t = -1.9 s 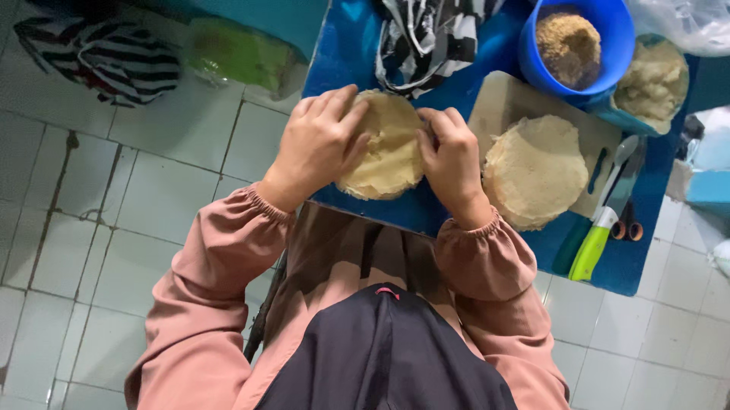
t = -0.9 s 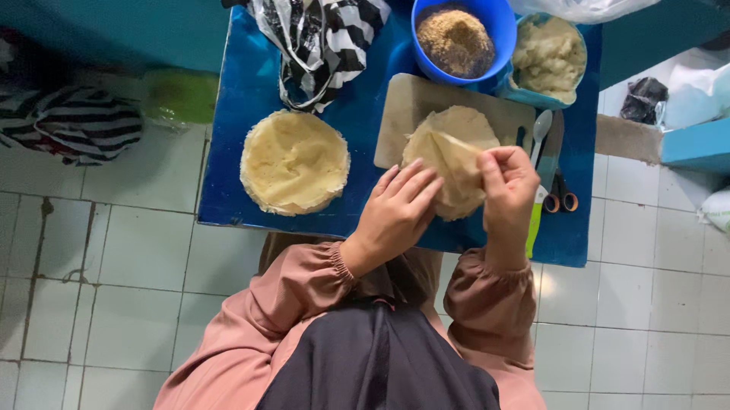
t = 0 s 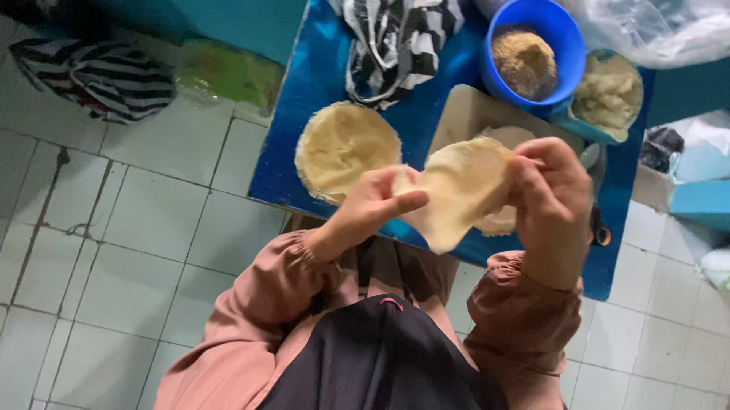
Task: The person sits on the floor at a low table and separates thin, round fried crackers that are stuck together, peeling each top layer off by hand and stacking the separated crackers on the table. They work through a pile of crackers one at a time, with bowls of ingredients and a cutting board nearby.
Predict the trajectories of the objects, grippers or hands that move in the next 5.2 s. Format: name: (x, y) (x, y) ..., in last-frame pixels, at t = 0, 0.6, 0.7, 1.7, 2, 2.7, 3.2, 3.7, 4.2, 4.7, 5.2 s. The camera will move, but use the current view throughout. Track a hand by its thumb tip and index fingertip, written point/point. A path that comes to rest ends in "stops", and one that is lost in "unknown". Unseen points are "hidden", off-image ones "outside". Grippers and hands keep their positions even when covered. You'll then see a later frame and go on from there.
thin round cracker: (459, 188) (359, 149) (358, 150) (351, 153) stops
small stack of round crackers: hidden hidden hidden hidden hidden (493, 185) (493, 185) (512, 184) (597, 202) (462, 187) (466, 189)
left hand: (423, 195)/(430, 186) (328, 138)/(328, 135) (326, 137)/(323, 133) (313, 154)/(306, 138) (352, 167)/(351, 153) (451, 199)/(470, 182) (456, 201)/(469, 177) (478, 218)/(502, 178) (464, 220)/(492, 189) (426, 170)/(458, 158) (446, 200)/(447, 169)
right hand: (522, 160)/(516, 160) (397, 133)/(395, 132) (397, 131)/(396, 128) (347, 209)/(353, 205) (449, 211)/(468, 196) (476, 201)/(485, 184) (496, 193)/(499, 186) (534, 186)/(538, 181) (635, 189)/(643, 180) (438, 220)/(459, 198) (473, 211)/(473, 211)

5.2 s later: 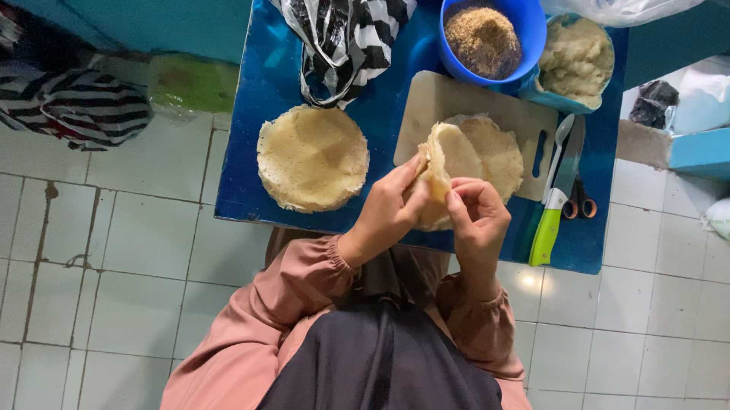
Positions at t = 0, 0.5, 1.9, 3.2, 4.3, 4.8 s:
small stack of round crackers: (443, 171) (444, 176) (423, 164) stops
thin round cracker: hidden hidden (408, 157) (395, 161) (398, 162) (382, 157)
left hand: (425, 185)/(423, 153) (406, 167)/(414, 152) (396, 171)/(399, 139) (393, 203)/(384, 197) (384, 197)/(385, 191) (383, 174)/(387, 158)
right hand: (453, 193)/(453, 193) (491, 182)/(487, 181) (406, 201)/(407, 194) (415, 196)/(415, 195) (408, 180)/(406, 178) (423, 170)/(418, 166)

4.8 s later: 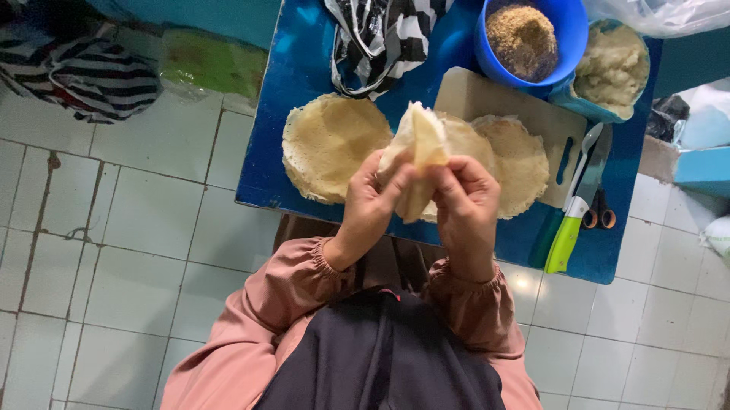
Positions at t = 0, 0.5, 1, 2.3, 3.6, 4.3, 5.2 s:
thin round cracker: (406, 154) (353, 151) (321, 121) (332, 143) (334, 151) stops
thin round cracker: hidden (463, 160) (471, 152) (471, 152) (453, 177) (440, 192) (451, 215)
left hand: (406, 172)/(409, 155) (339, 111)/(355, 114) (368, 132)/(374, 117) (356, 161)/(338, 110) (420, 181)/(440, 179) (430, 214)/(439, 196) (426, 208)/(439, 191)
right hand: (446, 170)/(441, 166) (522, 151)/(515, 155) (445, 163)/(481, 113) (375, 116)/(366, 103) (486, 188)/(489, 188) (438, 223)/(448, 211) (483, 203)/(480, 200)

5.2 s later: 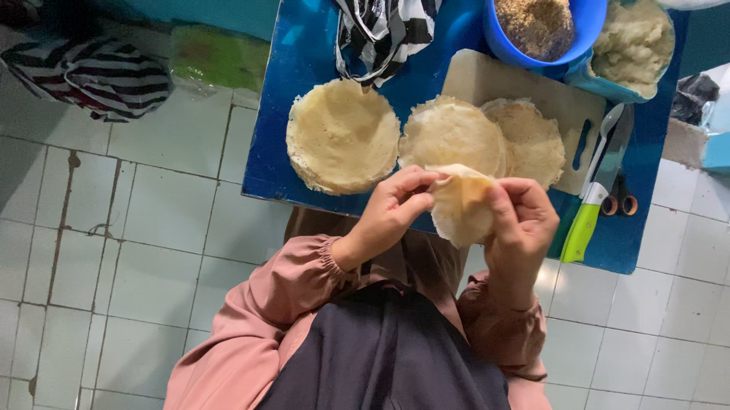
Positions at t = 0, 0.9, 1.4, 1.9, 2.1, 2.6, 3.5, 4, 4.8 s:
thin round cracker: (463, 203) (399, 159) (372, 101) (370, 77) (351, 127) (347, 131) stops
thin round cracker: hidden (476, 171) (490, 141) (490, 141) (490, 141) (490, 141) (480, 141) (448, 151) (470, 163)
left hand: (437, 196)/(450, 179) (347, 136)/(396, 123) (363, 105)/(385, 86) (333, 117)/(337, 109) (323, 164)/(334, 153) (329, 178)/(322, 163) (454, 188)/(457, 172) (448, 172)/(449, 163) (444, 181)/(446, 175)
right hand: (497, 189)/(494, 187) (533, 177)/(529, 172) (505, 139)/(531, 98) (417, 118)/(412, 106) (389, 162)/(381, 155) (391, 174)/(382, 162) (505, 157)/(507, 151) (462, 176)/(470, 156) (503, 173)/(494, 171)

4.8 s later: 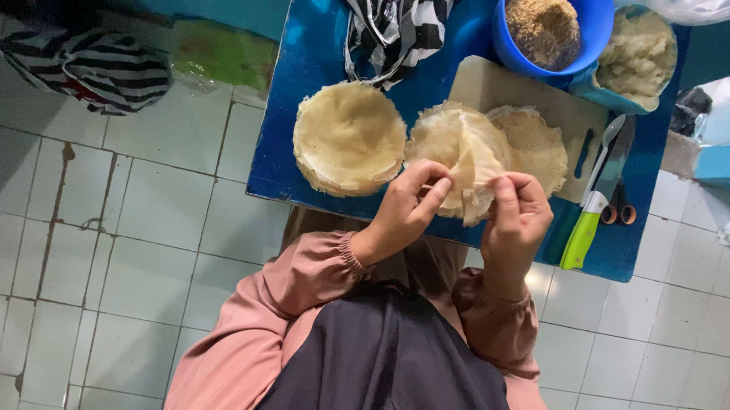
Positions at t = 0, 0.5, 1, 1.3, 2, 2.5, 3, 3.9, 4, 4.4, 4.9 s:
thin round cracker: (474, 169) (474, 165) (470, 185) (449, 205) (442, 214) (417, 178) (455, 191) (448, 191) (449, 188) (434, 169) (369, 102)
thin round cracker: hidden hidden hidden hidden hidden (478, 192) hidden hidden hidden (481, 178) (572, 140)
left hand: (447, 186)/(449, 180) (453, 177)/(455, 162) (431, 177)/(440, 159) (450, 181)/(464, 171) (444, 187)/(445, 170) (382, 149)/(381, 141) (429, 194)/(424, 189) (415, 175)/(415, 166) (418, 177)/(424, 161) (401, 161)/(416, 161) (333, 105)/(359, 96)
right hand: (505, 180)/(497, 177) (484, 200)/(475, 193) (516, 183)/(512, 169) (480, 198)/(472, 176) (474, 200)/(467, 191) (530, 189)/(521, 177) (493, 236)/(494, 206) (476, 190)/(478, 182) (472, 190)/(473, 186) (522, 179)/(511, 167) (580, 158)/(602, 150)

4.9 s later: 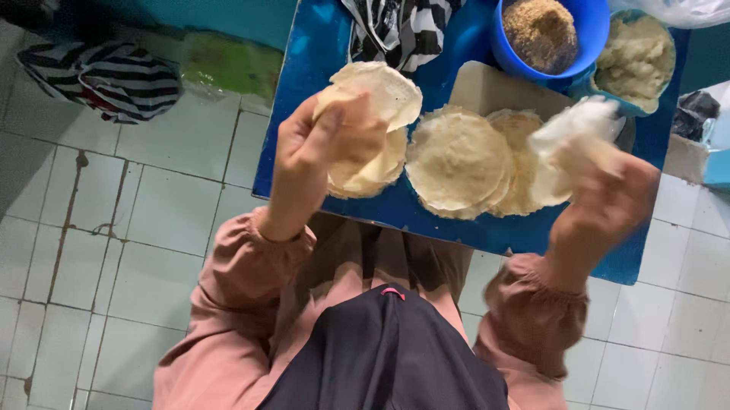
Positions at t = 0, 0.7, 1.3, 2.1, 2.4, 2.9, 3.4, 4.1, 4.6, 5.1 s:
small stack of round crackers: (459, 161) (459, 161) (459, 161) (459, 161) (459, 161) (459, 161) (458, 162) (439, 165) stops
thin round cracker: (371, 105) (354, 141) (354, 140) (330, 138) (330, 138) hidden hidden hidden hidden hidden
thin round cracker: (573, 142) (523, 138) (523, 138) (454, 183) (400, 95) (356, 133) (351, 141) stops
left hand: (337, 109)/(362, 100) (342, 133)/(348, 128) (334, 123)/(323, 96) (430, 163)/(439, 125) (359, 117)/(357, 106) (320, 164)/(328, 152) (324, 159)/(330, 146) (440, 205)/(432, 176) (426, 199)/(427, 189) (403, 167)/(417, 150)
right hand: (581, 160)/(602, 152) (397, 155)/(394, 151) (393, 144)/(407, 122) (519, 145)/(510, 136) (451, 117)/(446, 107) (389, 180)/(383, 170) (492, 168)/(515, 159) (451, 197)/(452, 191) (469, 192)/(467, 191) (501, 191)/(495, 190)

